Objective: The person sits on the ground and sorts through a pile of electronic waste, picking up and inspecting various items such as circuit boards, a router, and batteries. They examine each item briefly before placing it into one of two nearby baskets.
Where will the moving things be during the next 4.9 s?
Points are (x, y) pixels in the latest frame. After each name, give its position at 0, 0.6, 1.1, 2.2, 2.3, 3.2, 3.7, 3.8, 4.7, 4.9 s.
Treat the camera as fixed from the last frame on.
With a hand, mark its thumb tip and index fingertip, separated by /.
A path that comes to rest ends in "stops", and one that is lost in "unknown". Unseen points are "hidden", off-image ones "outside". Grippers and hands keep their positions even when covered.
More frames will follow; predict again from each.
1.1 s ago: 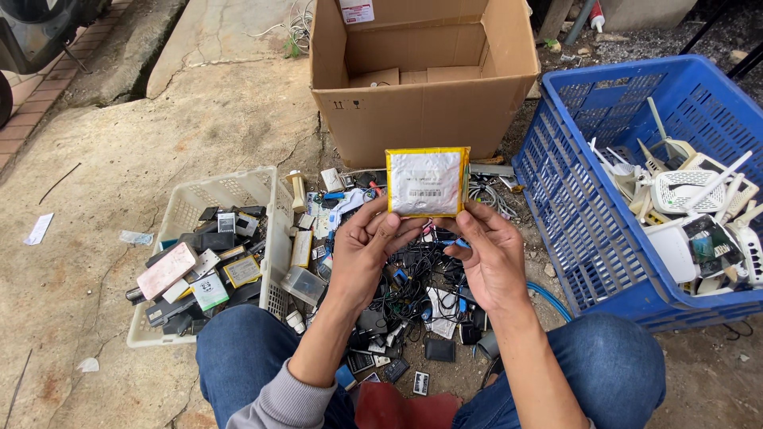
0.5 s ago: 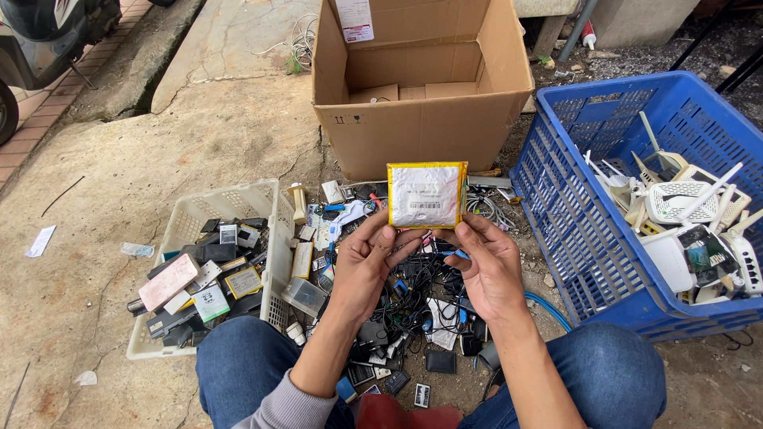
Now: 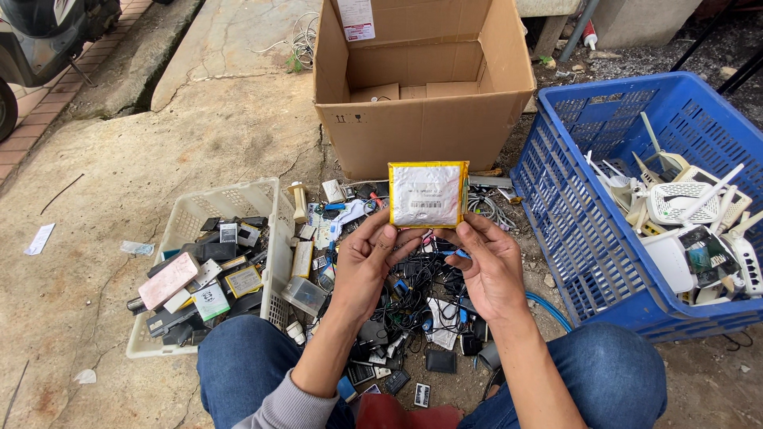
flat silver pouch battery with yellow edges: (427, 194) (428, 194) (430, 200) (433, 226) (430, 226) (425, 232) (428, 229) (431, 230) (440, 256) (438, 255)
left hand: (394, 226)/(403, 204) (395, 226)/(403, 203) (398, 232)/(406, 209) (404, 256)/(387, 214) (422, 264)/(406, 218) (398, 249)/(411, 232) (402, 252)/(400, 228) (405, 251)/(403, 227) (395, 254)/(406, 244) (394, 252)/(405, 242)
right hand: (462, 225)/(459, 212) (464, 226)/(459, 212) (469, 230)/(463, 219) (468, 259)/(469, 250) (457, 264)/(457, 250) (467, 252)/(461, 244) (473, 250)/(466, 242) (474, 251)/(467, 243) (470, 245)/(465, 238) (467, 245)/(462, 239)

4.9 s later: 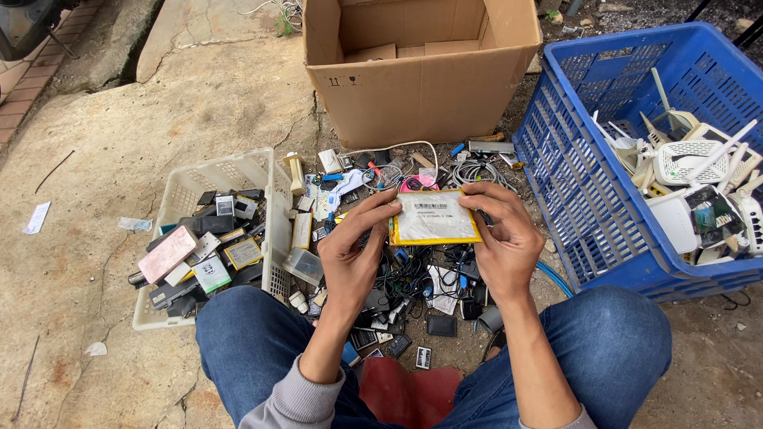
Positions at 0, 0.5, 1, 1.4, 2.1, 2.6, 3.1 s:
flat silver pouch battery with yellow edges: (435, 218) (434, 214) (398, 193) (195, 224) (185, 226) hidden hidden
left hand: (389, 216)/(400, 205) (387, 214)/(397, 202) (372, 211)/(363, 195) (157, 240)/(157, 233) (162, 235)/(156, 229) (209, 235)/(209, 229) (276, 166)/(276, 158)
right hand: (465, 207)/(460, 200) (467, 209)/(464, 199) (430, 206)/(436, 195) (231, 226)/(233, 218) (208, 222)/(208, 220) (254, 234)/(258, 237) (377, 215)/(374, 218)

